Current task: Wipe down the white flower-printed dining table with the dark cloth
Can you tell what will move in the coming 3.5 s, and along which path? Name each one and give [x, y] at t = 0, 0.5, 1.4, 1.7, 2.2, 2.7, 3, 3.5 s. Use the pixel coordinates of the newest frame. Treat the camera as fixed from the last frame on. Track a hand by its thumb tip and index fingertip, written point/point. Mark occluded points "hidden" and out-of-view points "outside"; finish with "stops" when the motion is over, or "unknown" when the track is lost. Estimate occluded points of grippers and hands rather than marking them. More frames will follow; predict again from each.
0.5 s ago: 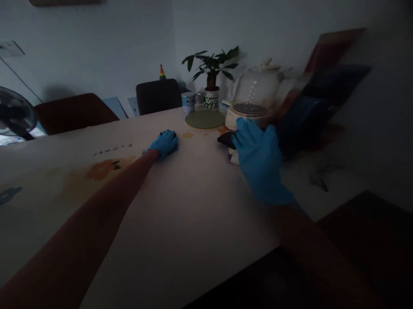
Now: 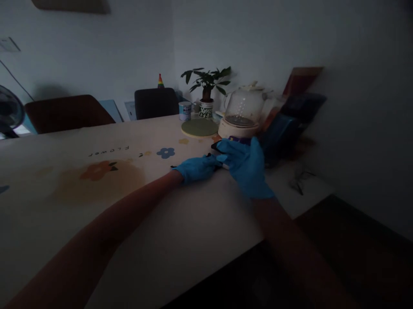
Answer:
dark cloth: [201, 165] [210, 185] [186, 211] [176, 160] [172, 140] [200, 154] [199, 170] [185, 215]
left hand: [212, 167]/[219, 163] [235, 194]/[246, 191] [207, 221]/[218, 213] [183, 163]/[186, 161] [178, 143]/[179, 142] [210, 158]/[217, 157] [215, 174]/[224, 170] [197, 232]/[224, 229]
right hand: [253, 133]/[227, 140] [262, 131]/[239, 136] [252, 127]/[228, 139] [252, 130]/[228, 140] [265, 131]/[238, 136] [265, 129]/[238, 136] [260, 130]/[236, 136] [259, 128]/[233, 138]

